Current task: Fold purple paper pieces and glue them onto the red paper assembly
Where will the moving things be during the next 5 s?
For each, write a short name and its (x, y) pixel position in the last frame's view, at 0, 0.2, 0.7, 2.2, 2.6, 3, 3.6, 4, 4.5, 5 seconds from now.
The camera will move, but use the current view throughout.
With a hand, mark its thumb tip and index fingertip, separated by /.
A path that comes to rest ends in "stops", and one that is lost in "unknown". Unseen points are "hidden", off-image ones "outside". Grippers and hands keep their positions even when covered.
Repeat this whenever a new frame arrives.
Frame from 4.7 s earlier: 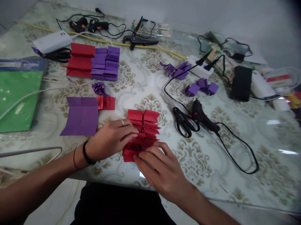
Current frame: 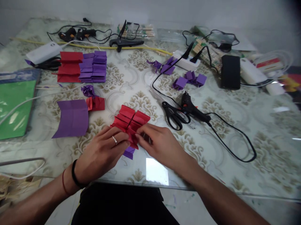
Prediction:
red folded paper assembly with one purple piece: (129, 131) (130, 131) (127, 132) (125, 133) (124, 133) (122, 133) (125, 134) (125, 132) (126, 132) (128, 133)
left hand: (126, 144)/(128, 148) (123, 147)/(129, 150) (123, 141)/(125, 139) (114, 151)/(124, 147) (114, 151)/(123, 149) (113, 152)/(121, 150) (115, 153)/(122, 150) (118, 152)/(122, 146) (117, 133)/(119, 132) (118, 129)/(121, 132)
right hand: (137, 135)/(137, 137) (140, 133)/(138, 135) (128, 145)/(133, 141) (132, 137)/(132, 137) (128, 140)/(125, 133) (127, 136)/(123, 133) (131, 138)/(126, 130) (130, 136)/(129, 136) (129, 135)/(130, 138) (131, 135)/(132, 138)

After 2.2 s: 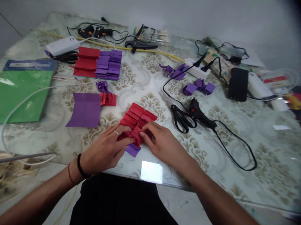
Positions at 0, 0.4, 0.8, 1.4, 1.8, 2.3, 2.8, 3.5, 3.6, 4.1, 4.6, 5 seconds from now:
left hand: (124, 144)/(134, 142) (123, 145)/(132, 144) (122, 146)/(130, 145) (125, 147)/(131, 144) (127, 146)/(131, 141) (127, 129)/(129, 128) (127, 125)/(130, 128) (128, 124)/(129, 128) (127, 124)/(129, 128) (127, 124)/(129, 127) (127, 125)/(128, 127) (126, 125)/(126, 128)
right hand: (141, 133)/(141, 134) (137, 136)/(135, 130) (136, 132)/(132, 130) (139, 134)/(135, 126) (139, 132)/(138, 132) (138, 131)/(138, 135) (140, 131)/(141, 135) (139, 131)/(137, 127) (140, 131)/(137, 126) (140, 129)/(135, 126) stops

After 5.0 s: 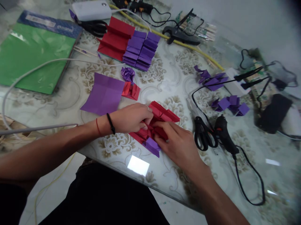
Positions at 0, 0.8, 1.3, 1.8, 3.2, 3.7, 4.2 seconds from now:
red folded paper assembly with one purple piece: (153, 128) (158, 126) (160, 125) (166, 119) (165, 121) (162, 121) (160, 122)
left hand: (143, 124)/(143, 127) (147, 121)/(148, 127) (154, 120)/(150, 119) (160, 124)/(153, 88) (168, 124)/(165, 119) (166, 125)/(167, 121) (165, 127)/(163, 120)
right hand: (158, 131)/(153, 127) (162, 131)/(161, 128) (168, 135)/(169, 131) (175, 135)/(174, 137) (174, 127)/(169, 124) (171, 128)/(168, 126) (171, 126)/(167, 127)

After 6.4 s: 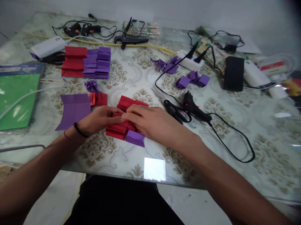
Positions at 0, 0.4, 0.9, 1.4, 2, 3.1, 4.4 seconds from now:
right hand: (133, 121)/(123, 119) (133, 125)/(129, 128) (131, 124)/(126, 125) (133, 123)/(127, 124) (138, 122)/(126, 111) (139, 121)/(132, 109) (140, 121)/(135, 122)

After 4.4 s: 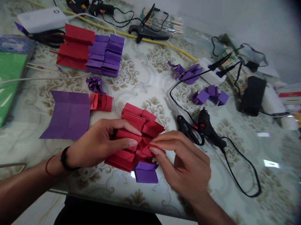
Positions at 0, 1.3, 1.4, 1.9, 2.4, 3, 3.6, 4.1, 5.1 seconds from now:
red folded paper assembly with one purple piece: (137, 142) (137, 139) (137, 139) (131, 129) (132, 133) (135, 137) (142, 141) (141, 142) (135, 135)
left hand: (139, 143)/(142, 138) (137, 137)/(138, 134) (135, 135)/(137, 134) (124, 132)/(128, 131) (122, 130)/(125, 135) (124, 137)/(123, 140) (135, 147)/(140, 143) (134, 146)/(138, 145) (123, 149)/(121, 152)
right hand: (154, 145)/(150, 150) (153, 145)/(145, 149) (150, 149)/(143, 148) (139, 145)/(138, 141) (140, 143)/(138, 142) (149, 146)/(146, 150) (142, 149)/(142, 147) (140, 152)/(142, 151) (136, 154)/(133, 154)

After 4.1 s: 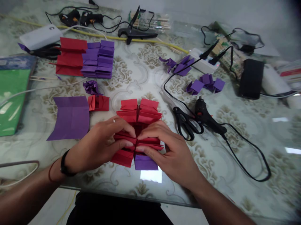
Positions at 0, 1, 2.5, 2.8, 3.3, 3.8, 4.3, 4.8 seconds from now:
red folded paper assembly with one purple piece: (137, 134) (132, 130) (132, 133) (131, 135) (132, 139) (137, 142) (139, 141) (138, 143)
left hand: (131, 139)/(134, 137) (122, 143)/(121, 147) (118, 133)/(121, 137) (125, 141)/(128, 140) (130, 143)/(133, 137) (134, 146)/(134, 141) (136, 147)/(127, 145) (137, 147)/(129, 146)
right hand: (137, 144)/(137, 142) (135, 148)/(132, 148) (146, 139)/(144, 144) (146, 140)/(143, 144) (134, 149)/(136, 143) (140, 152)/(141, 152) (143, 152)/(140, 148) (142, 152)/(139, 153)

